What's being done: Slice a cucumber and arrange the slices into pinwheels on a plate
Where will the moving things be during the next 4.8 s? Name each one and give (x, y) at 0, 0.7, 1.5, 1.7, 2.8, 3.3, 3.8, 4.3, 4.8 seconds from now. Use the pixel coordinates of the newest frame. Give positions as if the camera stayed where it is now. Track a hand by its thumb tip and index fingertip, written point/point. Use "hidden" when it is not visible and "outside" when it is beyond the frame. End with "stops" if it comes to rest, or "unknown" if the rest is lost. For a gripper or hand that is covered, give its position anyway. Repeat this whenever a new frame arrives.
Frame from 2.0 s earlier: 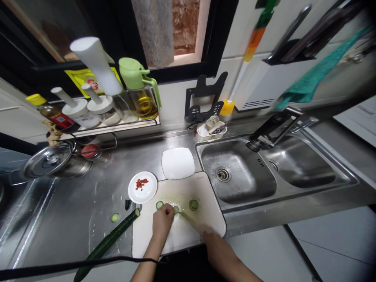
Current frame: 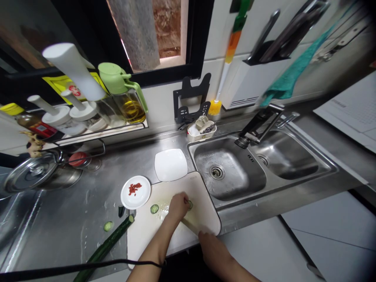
kitchen knife with black handle: (193, 226) (193, 226) (192, 225) (191, 225) (187, 221) (193, 226) stops
thin cucumber slice: (190, 204) (190, 205) (172, 210) (171, 210) (171, 210) (159, 209) (154, 209) stops
left hand: (187, 205)/(189, 202) (186, 202)/(189, 203) (167, 209)/(170, 210) (165, 211)/(168, 209) (164, 211)/(167, 207) (154, 210)/(155, 206) (150, 209)/(150, 205) (186, 202)/(190, 199) (187, 203)/(191, 202)

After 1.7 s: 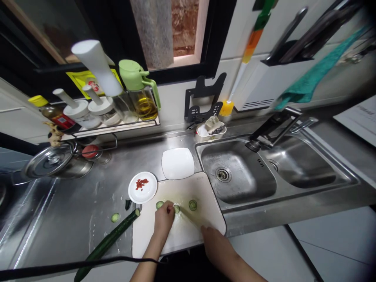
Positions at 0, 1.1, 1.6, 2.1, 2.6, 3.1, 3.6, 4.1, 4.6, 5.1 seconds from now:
thin cucumber slice: (177, 208) (176, 208) (165, 206) (160, 205) stops
thin cucumber slice: (193, 204) (193, 204) (193, 204) (193, 204) (193, 204) (190, 205) (187, 205) (184, 205) (178, 208) (177, 208)
left hand: (171, 209)/(174, 207) (170, 209)/(172, 205) (160, 207)/(161, 203) (156, 205)/(156, 201) (192, 202)/(196, 199) (193, 203)/(197, 202) (193, 204)/(196, 204) (179, 204)/(183, 204) (172, 208)/(175, 211) (171, 207)/(174, 209)

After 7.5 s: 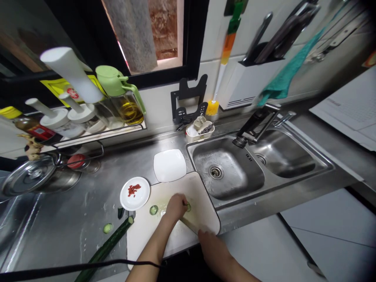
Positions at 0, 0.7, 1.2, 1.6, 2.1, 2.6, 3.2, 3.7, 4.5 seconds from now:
kitchen knife with black handle: (193, 226) (192, 225) (187, 218) (186, 217) (184, 218) (189, 221) (190, 221) (198, 208) (201, 194)
thin cucumber slice: (187, 207) (174, 208) (171, 209) (171, 209) (171, 208) (170, 209) (153, 209) stops
left hand: (183, 206)/(187, 205) (169, 209)/(170, 211) (165, 211)/(168, 211) (165, 210)/(168, 211) (165, 210)/(168, 210) (164, 209)/(166, 210) (147, 212)/(147, 209) (149, 217)/(149, 211) (148, 218)/(149, 212)
right hand: (207, 239)/(200, 236) (209, 239)/(201, 237) (204, 233)/(194, 230) (201, 231)/(192, 227) (198, 229)/(191, 226) (205, 235)/(197, 231) (210, 236)/(199, 231) (207, 226)/(201, 211) (205, 207)/(201, 197)

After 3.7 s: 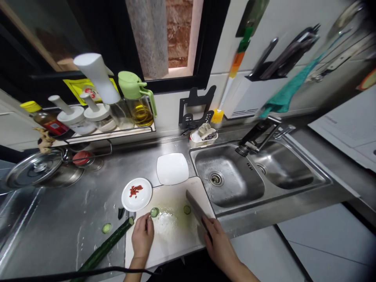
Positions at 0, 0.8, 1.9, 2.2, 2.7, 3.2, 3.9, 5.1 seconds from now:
kitchen knife with black handle: (200, 213) (203, 200) (203, 205) stops
white square plate: (172, 168) (172, 168) (173, 168) (173, 169) (174, 180) (175, 196) stops
thin cucumber slice: (154, 212) (154, 212) (154, 212) (154, 212) (154, 212) (154, 212) (154, 212) (167, 210)
right hand: (208, 232)/(202, 217) (206, 213)/(202, 202) (192, 173)/(191, 172) (189, 172)/(188, 170) (189, 184)/(189, 177) (192, 201)/(191, 194) (193, 203)/(192, 193) (171, 210)/(168, 208)

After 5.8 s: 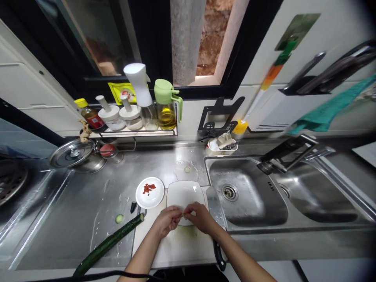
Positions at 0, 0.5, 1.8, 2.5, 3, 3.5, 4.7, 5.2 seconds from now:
thin cucumber slice: hidden hidden hidden (164, 212) (164, 212) (164, 212) (165, 213) (173, 210)
thin cucumber slice: (183, 213) (185, 201) (185, 188) stops
left hand: (183, 209)/(180, 209) (185, 198)/(184, 197) (182, 185)/(183, 184) (180, 193)/(184, 185) (180, 192)/(184, 184) (160, 206)/(163, 200) (161, 215)/(163, 215) (171, 212)/(171, 214)
right hand: (187, 214)/(185, 216) (190, 205)/(188, 203) (189, 191)/(188, 191) (190, 198)/(185, 191) (190, 198)/(185, 191) (193, 205)/(189, 198) (190, 215)/(185, 211) (177, 211)/(174, 212)

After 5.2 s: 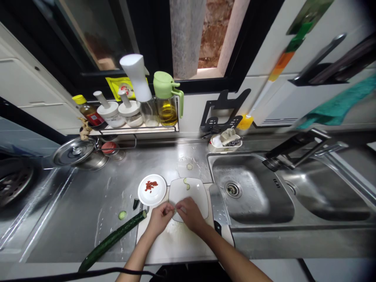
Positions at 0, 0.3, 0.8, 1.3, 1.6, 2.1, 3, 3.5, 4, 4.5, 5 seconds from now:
thin cucumber slice: (175, 208) (180, 205) (187, 206) (187, 200) (188, 192) (187, 184) stops
left hand: (174, 210)/(173, 211) (177, 199)/(179, 206) (185, 205)/(186, 204) (185, 199)/(182, 197) (185, 194)/(185, 192) (181, 186)/(184, 185) (182, 185)/(185, 185) (182, 185)/(184, 183) (180, 186)/(183, 186) (158, 213)/(159, 208) (162, 212)/(164, 210)
right hand: (180, 209)/(176, 209) (185, 205)/(183, 207) (190, 207)/(188, 208) (194, 200)/(191, 201) (194, 192)/(191, 193) (191, 180)/(189, 182) (190, 179)/(190, 182) (190, 180)/(190, 182) (194, 181)/(191, 181) (201, 206)/(197, 207) (198, 215)/(194, 218)

